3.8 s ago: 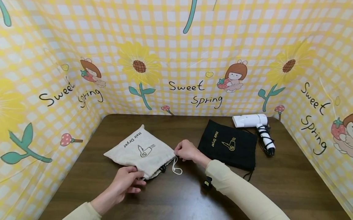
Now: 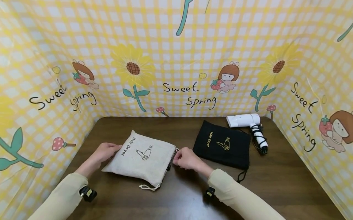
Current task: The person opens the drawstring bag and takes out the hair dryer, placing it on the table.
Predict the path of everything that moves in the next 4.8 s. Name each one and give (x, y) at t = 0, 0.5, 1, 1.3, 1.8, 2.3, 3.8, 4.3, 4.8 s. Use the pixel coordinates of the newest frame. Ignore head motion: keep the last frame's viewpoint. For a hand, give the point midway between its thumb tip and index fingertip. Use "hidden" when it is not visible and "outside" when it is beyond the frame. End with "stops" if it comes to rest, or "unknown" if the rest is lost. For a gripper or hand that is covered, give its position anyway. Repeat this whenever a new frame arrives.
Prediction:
left hand: (116, 147) (114, 154) (110, 157) stops

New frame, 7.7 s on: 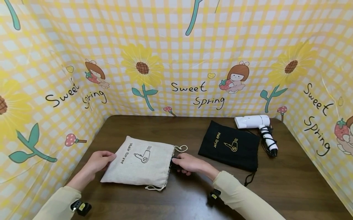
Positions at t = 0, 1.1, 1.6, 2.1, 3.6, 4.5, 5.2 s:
right hand: (169, 162) (173, 161) (175, 161) (177, 162) (181, 163) stops

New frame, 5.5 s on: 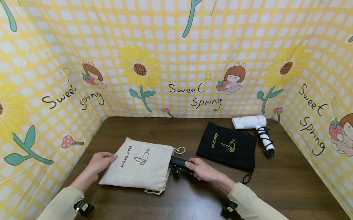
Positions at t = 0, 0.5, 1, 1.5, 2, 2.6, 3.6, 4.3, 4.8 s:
right hand: (181, 165) (182, 165) (183, 164) (184, 165) (185, 166) (186, 166) (187, 165) stops

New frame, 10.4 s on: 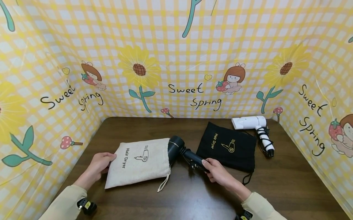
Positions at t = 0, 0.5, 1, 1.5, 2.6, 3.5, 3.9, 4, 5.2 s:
dark teal hair dryer: (182, 153) (182, 152) (183, 152) (184, 152) (185, 150) (186, 151) (186, 151) (186, 150) (187, 147)
left hand: (112, 155) (111, 156) (111, 155) (111, 155) (108, 155) (107, 154) (105, 152) (105, 152) (128, 164)
right hand: (196, 161) (196, 161) (197, 161) (199, 161) (202, 160) (204, 159) stops

